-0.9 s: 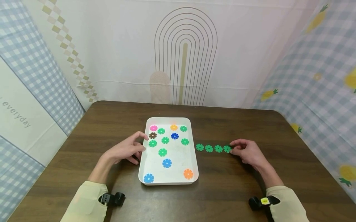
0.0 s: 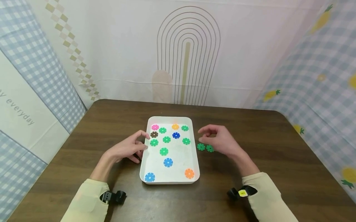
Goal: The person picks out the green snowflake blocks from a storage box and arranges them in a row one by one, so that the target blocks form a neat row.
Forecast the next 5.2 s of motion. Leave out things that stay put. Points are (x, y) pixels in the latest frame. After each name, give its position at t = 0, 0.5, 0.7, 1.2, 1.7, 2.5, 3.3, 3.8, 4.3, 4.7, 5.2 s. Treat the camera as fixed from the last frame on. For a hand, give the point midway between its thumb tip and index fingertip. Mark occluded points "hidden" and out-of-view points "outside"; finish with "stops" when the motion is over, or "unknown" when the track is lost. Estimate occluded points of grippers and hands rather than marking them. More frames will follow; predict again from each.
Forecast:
green snowflake block: (164, 151) (164, 151) (164, 151) (164, 151) (163, 151) (162, 149) (186, 140) (201, 141) (213, 141) (225, 140) (233, 140)
right hand: (201, 137) (174, 143) (169, 147) (164, 150) (163, 151) (163, 148) (187, 141) (203, 142) (215, 142) (226, 140) (235, 140)

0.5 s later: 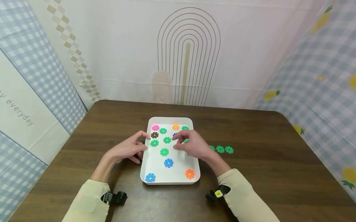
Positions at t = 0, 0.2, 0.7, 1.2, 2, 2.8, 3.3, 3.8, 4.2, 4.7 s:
green snowflake block: (165, 152) (165, 152) (164, 151) (164, 152) (163, 150) (187, 141) (201, 142) (214, 142) (225, 140) (233, 141)
right hand: (175, 144) (170, 147) (165, 151) (163, 152) (164, 149) (188, 141) (203, 143) (216, 143) (227, 140) (236, 141)

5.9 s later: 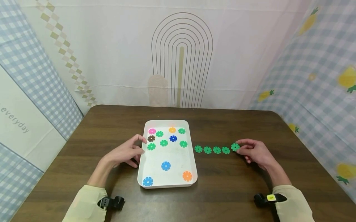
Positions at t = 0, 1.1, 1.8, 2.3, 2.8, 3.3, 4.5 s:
right hand: (238, 147) (237, 149) (229, 140) (198, 139) (189, 141) (186, 142) (183, 145)

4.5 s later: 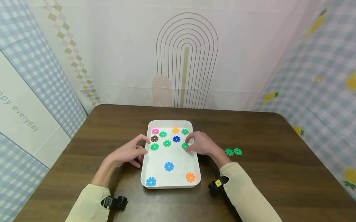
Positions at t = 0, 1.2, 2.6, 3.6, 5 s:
green snowflake block: (185, 146) (186, 147) (183, 147) (207, 141) (245, 148)
right hand: (187, 146) (187, 149) (186, 146) (209, 140) (248, 146)

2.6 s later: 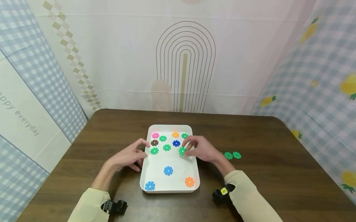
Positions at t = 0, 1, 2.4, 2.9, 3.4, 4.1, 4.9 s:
green snowflake block: (182, 151) (206, 144) (244, 151) (246, 154) stops
right hand: (185, 150) (208, 144) (246, 150) (249, 152) (248, 153) (248, 154) (247, 147)

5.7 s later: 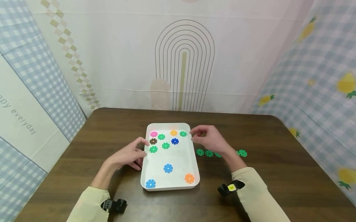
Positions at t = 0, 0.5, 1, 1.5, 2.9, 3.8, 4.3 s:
green snowflake block: (166, 146) (166, 146) (166, 146) (166, 146) (165, 144) (163, 143) (164, 136)
right hand: (193, 137) (174, 137) (167, 138) (166, 141) (166, 145) (163, 143) (165, 136)

